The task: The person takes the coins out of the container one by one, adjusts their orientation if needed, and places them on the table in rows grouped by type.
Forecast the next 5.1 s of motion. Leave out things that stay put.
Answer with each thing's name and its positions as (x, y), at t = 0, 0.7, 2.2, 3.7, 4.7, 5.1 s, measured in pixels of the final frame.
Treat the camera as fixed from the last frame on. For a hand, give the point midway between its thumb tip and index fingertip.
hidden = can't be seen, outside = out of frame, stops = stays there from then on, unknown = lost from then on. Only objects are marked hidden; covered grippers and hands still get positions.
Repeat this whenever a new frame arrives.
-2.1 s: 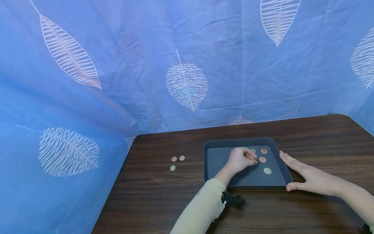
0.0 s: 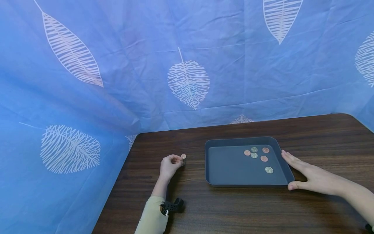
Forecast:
left hand: (187, 161) (187, 162) (211, 144) (275, 162) (276, 170) (276, 170)

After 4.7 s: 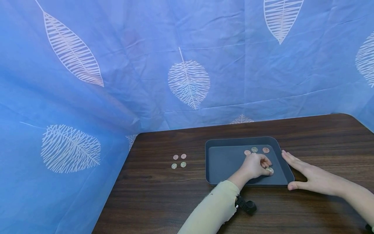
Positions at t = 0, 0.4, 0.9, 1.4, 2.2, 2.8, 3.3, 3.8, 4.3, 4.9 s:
gold coin: (270, 170) (269, 170) (271, 169) (263, 158) (223, 143) (197, 148) (195, 155) (192, 162) stops
left hand: (276, 170) (276, 170) (277, 169) (268, 157) (230, 142) (204, 145) (196, 155) (198, 161) stops

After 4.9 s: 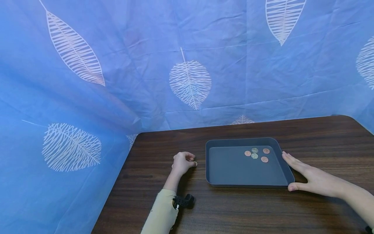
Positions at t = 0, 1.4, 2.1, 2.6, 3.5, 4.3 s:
left hand: (200, 160) (249, 149) (255, 153) (255, 155) (254, 156) (253, 151)

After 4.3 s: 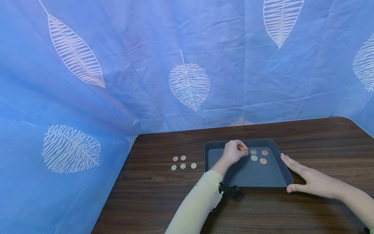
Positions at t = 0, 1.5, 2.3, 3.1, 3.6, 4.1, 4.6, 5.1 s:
copper coin: (246, 153) (196, 148) (193, 156) (193, 157) hidden hidden hidden (193, 157)
left hand: (252, 152) (201, 146) (199, 155) (199, 155) (208, 149) (212, 150) (213, 148) (238, 141)

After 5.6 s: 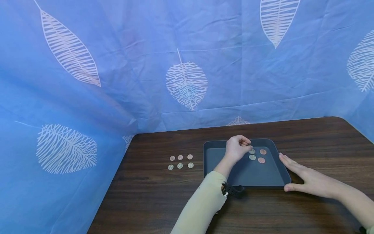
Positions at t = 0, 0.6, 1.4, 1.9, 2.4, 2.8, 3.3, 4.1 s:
gold coin: (252, 157) (252, 157) (254, 158) (254, 158) (253, 158) (252, 156) (224, 146) (197, 159)
left hand: (255, 146) (259, 155) (259, 158) (259, 160) (258, 158) (256, 153) (227, 142) (201, 157)

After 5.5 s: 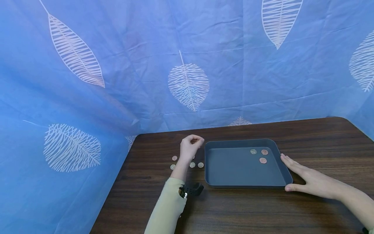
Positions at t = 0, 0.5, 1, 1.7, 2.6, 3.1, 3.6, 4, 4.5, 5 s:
copper coin: (263, 161) (263, 161) (263, 161) (263, 160) (262, 158) (252, 150) (224, 140) (206, 140) (198, 149) (199, 155)
left hand: (208, 140) (246, 140) (266, 150) (270, 159) (269, 160) (259, 150) (231, 140) (213, 137) (203, 147) (204, 154)

